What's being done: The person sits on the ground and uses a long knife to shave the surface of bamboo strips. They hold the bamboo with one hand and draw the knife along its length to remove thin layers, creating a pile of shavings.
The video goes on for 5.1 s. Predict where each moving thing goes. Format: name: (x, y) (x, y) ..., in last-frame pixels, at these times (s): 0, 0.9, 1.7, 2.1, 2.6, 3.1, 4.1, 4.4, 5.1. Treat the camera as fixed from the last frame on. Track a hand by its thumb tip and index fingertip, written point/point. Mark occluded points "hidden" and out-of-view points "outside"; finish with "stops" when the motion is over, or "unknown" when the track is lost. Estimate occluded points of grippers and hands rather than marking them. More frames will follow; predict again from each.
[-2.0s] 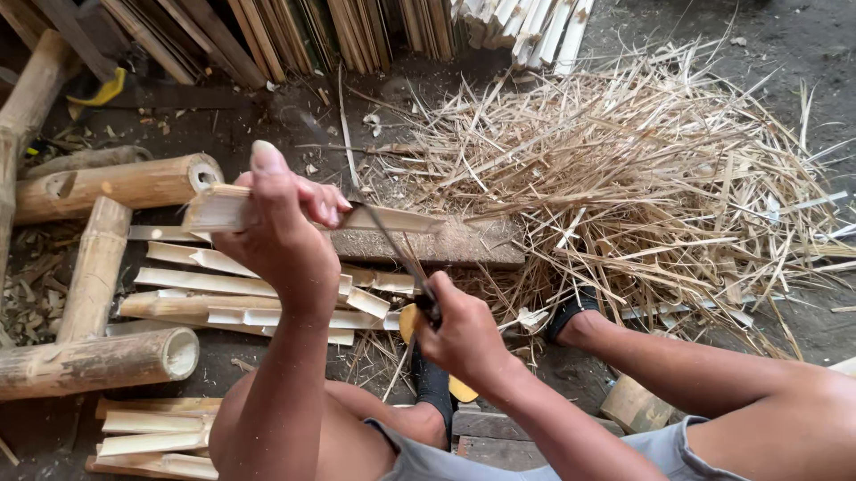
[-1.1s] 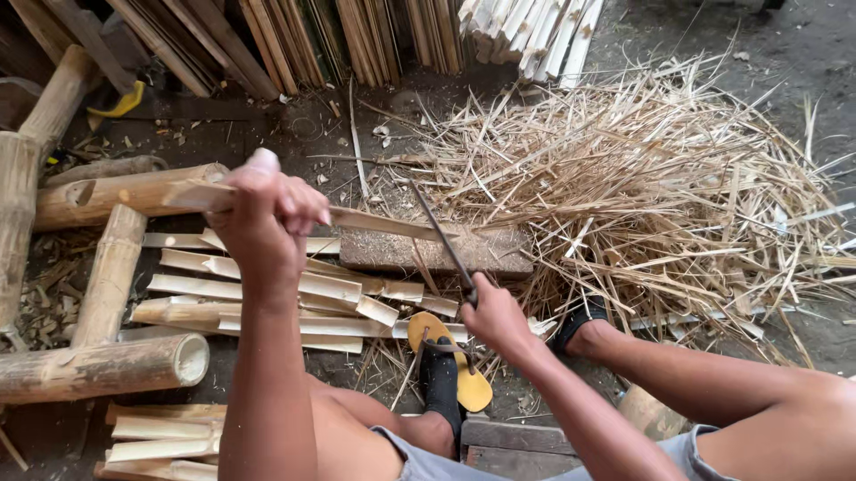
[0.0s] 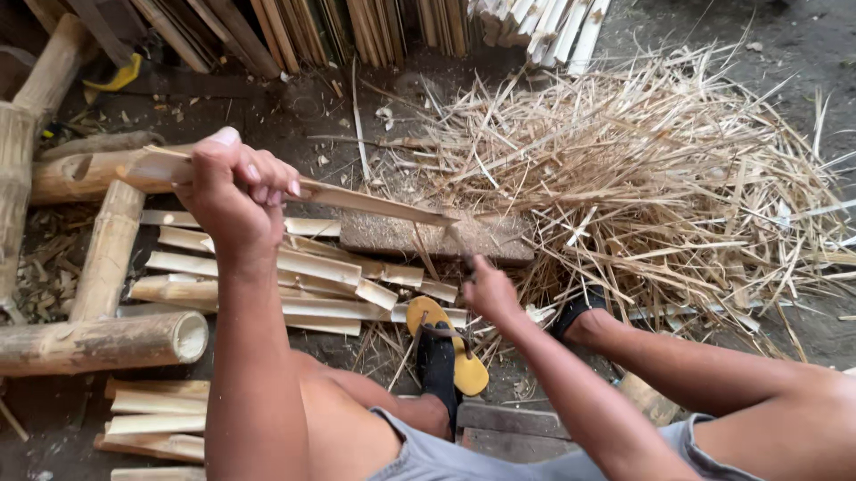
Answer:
long knife: (465, 254) (416, 247) (483, 267) (408, 215) (436, 243) (407, 215) (471, 244) (483, 255) (401, 217)
narrow bamboo strip: (321, 194) (314, 195) (315, 189) (363, 172) (328, 169) (350, 176) (321, 154) (335, 145) (263, 151)
left hand: (226, 145)/(243, 186) (213, 136)/(244, 183) (224, 109)/(244, 132) (342, 138)/(323, 151) (297, 121)/(289, 132) (332, 130)/(315, 138) (276, 97)/(268, 103) (339, 113)/(322, 119) (303, 170)/(287, 166)
right hand: (470, 288)/(477, 276) (439, 300)/(449, 288) (496, 311)/(506, 297) (448, 304)/(460, 296) (464, 298)/(470, 277) (450, 304)/(458, 296) (484, 294)/(493, 277) (501, 299)/(505, 290) (426, 283)/(433, 270)

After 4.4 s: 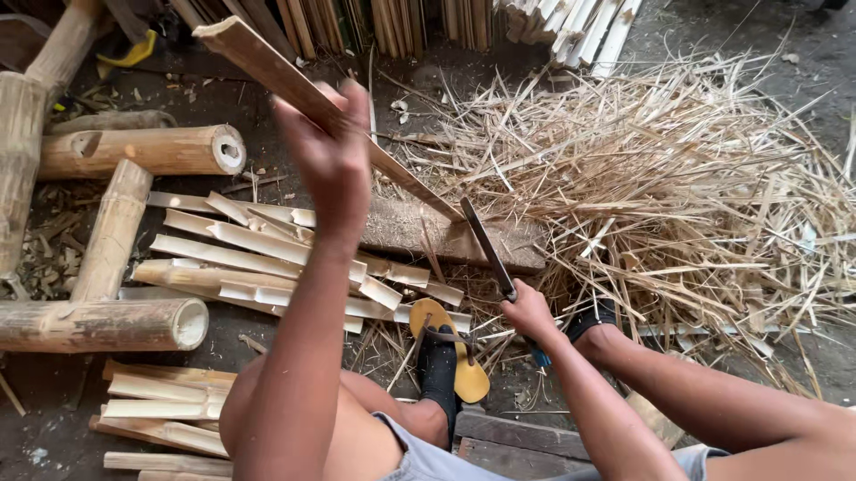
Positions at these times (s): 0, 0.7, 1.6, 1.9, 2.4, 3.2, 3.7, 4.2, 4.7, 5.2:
long knife: (491, 257) (412, 214) (287, 349) (335, 278) (335, 280) (463, 204) (468, 261) (541, 255) (530, 257) (501, 169)
narrow bamboo strip: (350, 138) (274, 136) (270, 416) (249, 418) (249, 418) hidden hidden hidden hidden hidden
wide pale bamboo strip: (267, 243) (267, 243) (267, 243) (267, 243) (274, 276) (374, 140) (339, 140) (348, 149) (373, 140) (439, 167)
left hand: (357, 104)/(338, 108) (313, 158)/(298, 154) (277, 377)/(261, 386) (329, 295)/(317, 310) (316, 261)/(292, 289) (400, 120)/(401, 131) (300, 47)/(295, 21) (330, 94)/(334, 83) (368, 115)/(383, 118) (369, 101)/(367, 95)
right hand: (506, 303)/(510, 294) (432, 284)/(440, 271) (334, 371)/(344, 357) (368, 323)/(376, 309) (372, 328)/(385, 320) (471, 275)/(484, 269) (473, 315)/(480, 311) (525, 304)/(535, 302) (521, 303)/(530, 300) (520, 279)/(530, 269)

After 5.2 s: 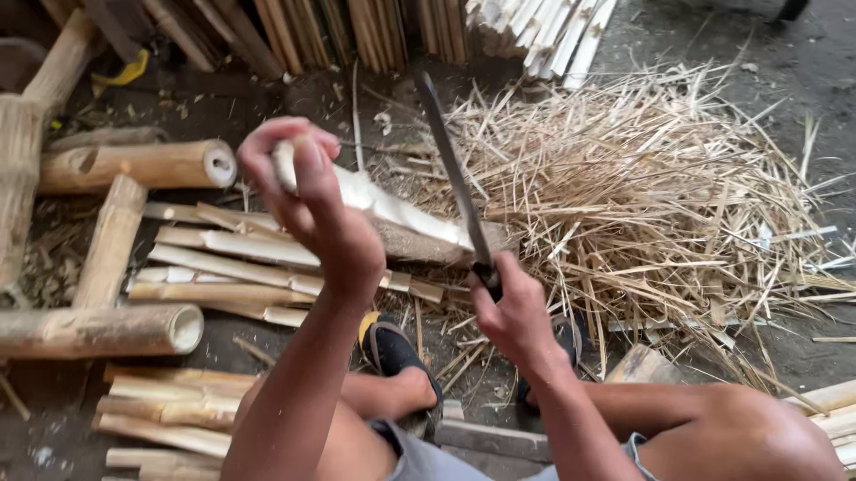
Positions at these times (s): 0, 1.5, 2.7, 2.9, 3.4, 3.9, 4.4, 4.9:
long knife: (457, 187) (479, 266) (443, 264) (399, 240) (381, 224) (467, 256) (425, 233) (394, 245)
wide pale bamboo strip: (374, 200) (371, 252) (354, 260) (354, 247) (339, 221) (343, 231) (369, 271) (356, 252)
left hand: (315, 149)/(316, 142) (278, 203)/(299, 211) (259, 222)/(263, 224) (241, 204)/(250, 209) (225, 177)/(244, 183) (242, 181)/(276, 185) (311, 250)/(315, 255) (278, 230)/(283, 236)
right hand: (477, 285)/(486, 275) (488, 319)/(496, 309) (450, 300)/(455, 281) (432, 309)/(441, 297) (432, 298)/(440, 286) (475, 298)/(482, 288) (446, 312)/(454, 301) (431, 316)/(440, 306)

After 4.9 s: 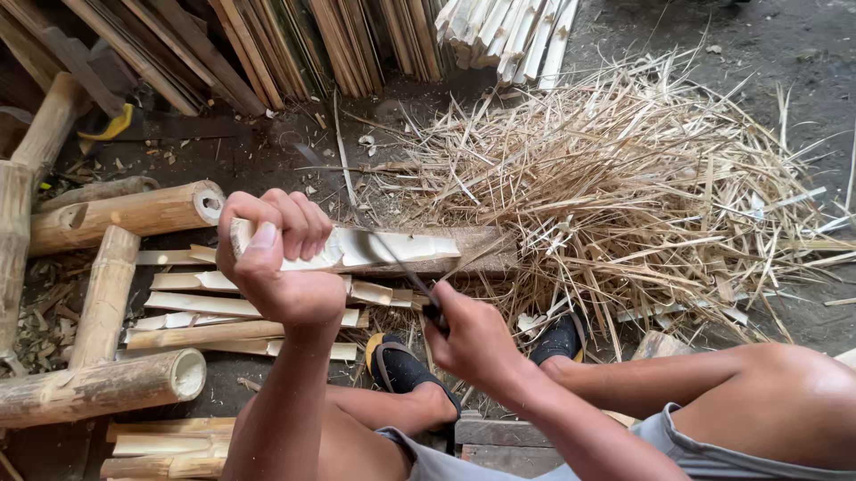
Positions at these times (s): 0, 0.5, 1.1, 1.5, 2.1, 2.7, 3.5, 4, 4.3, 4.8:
long knife: (391, 254) (374, 232) (471, 263) (411, 245) (441, 247) (450, 239) (466, 253) (453, 255) (467, 278) (427, 238)
wide pale bamboo strip: (348, 249) (340, 239) (328, 215) (360, 236) (333, 229) (306, 213) (305, 217) (293, 230) (329, 207) (332, 189)
left hand: (267, 238)/(273, 245) (269, 215)/(280, 229) (165, 178)/(244, 165) (288, 208)/(331, 232) (241, 165)/(266, 211) (197, 147)/(226, 192) (176, 152)/(212, 187) (157, 167)/(191, 171) (306, 170)/(278, 163) (314, 157)/(278, 152)
right hand: (436, 320)/(445, 310) (436, 313)/(441, 298) (484, 304)/(492, 297) (463, 337)/(475, 322) (462, 303)/(466, 291) (468, 290)/(479, 262) (471, 298)/(479, 288) (465, 311)/(468, 299) (482, 321)/(489, 310) (453, 310)/(458, 297)

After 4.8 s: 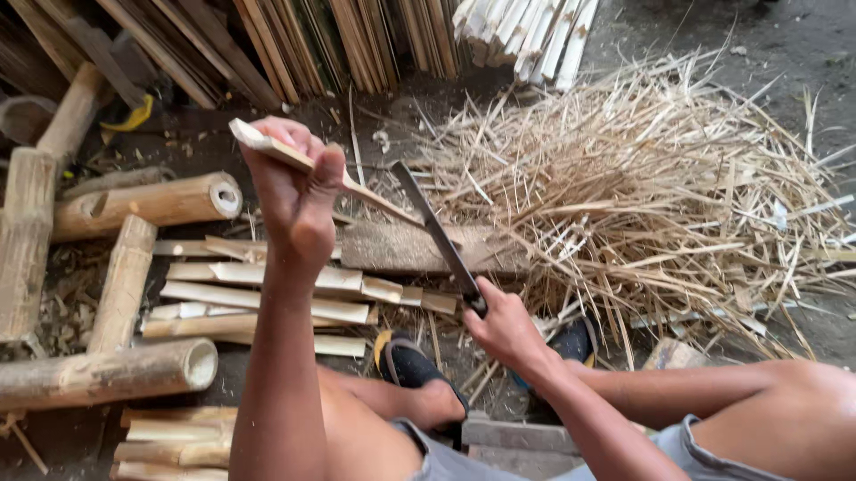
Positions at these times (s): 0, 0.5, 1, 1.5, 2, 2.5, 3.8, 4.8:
long knife: (440, 238) (435, 244) (453, 237) (442, 230) (464, 247) (483, 267) (649, 199) (474, 241)
wide pale bamboo strip: (350, 187) (326, 183) (352, 180) (362, 180) (343, 178) (355, 182) (375, 175) (359, 201)
pile of bamboo shavings: (635, 187) (635, 187) (635, 187) (635, 187) (635, 187) (635, 187) (672, 172) (649, 183)
left hand: (334, 155)/(298, 150) (298, 133)/(273, 140) (341, 145)/(316, 136) (356, 135)/(316, 131) (315, 131)/(288, 126) (299, 144)/(301, 132) (442, 177)/(449, 171) (363, 172)/(366, 162)
right hand: (465, 310)/(470, 298) (474, 305)/(475, 292) (487, 303)/(485, 287) (471, 306)/(475, 298) (484, 306)/(487, 285) (499, 315)/(505, 302) (666, 254)/(668, 250) (498, 302)/(506, 288)

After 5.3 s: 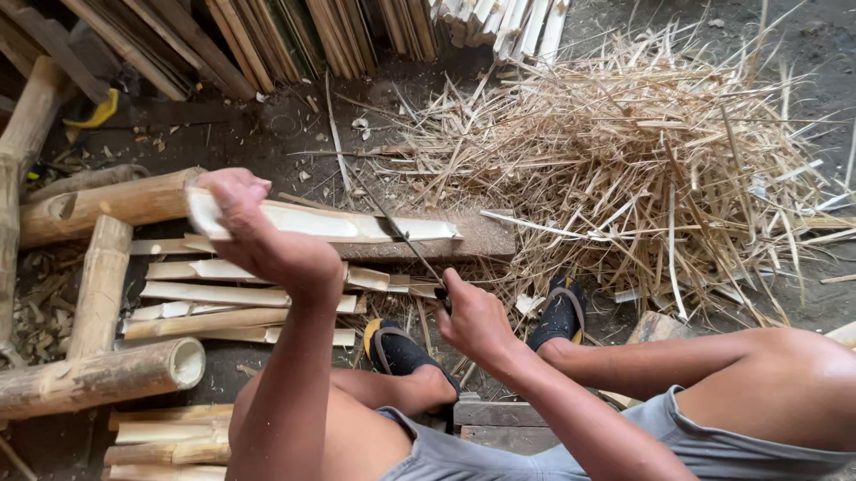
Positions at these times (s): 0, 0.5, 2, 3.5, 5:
long knife: (400, 235) (438, 231) (409, 236) (433, 220) (451, 228)
wide pale bamboo strip: (328, 227) (324, 221) (314, 207) (309, 224) (313, 216)
left hand: (214, 193)/(245, 188) (196, 173)/(226, 176) (224, 177)/(227, 152) (185, 189)/(216, 217) (212, 158)/(255, 203)
right hand: (435, 308)/(444, 290) (466, 283)/(467, 268) (454, 294)/(461, 284) (461, 286)/(459, 267) (463, 288)/(468, 273)

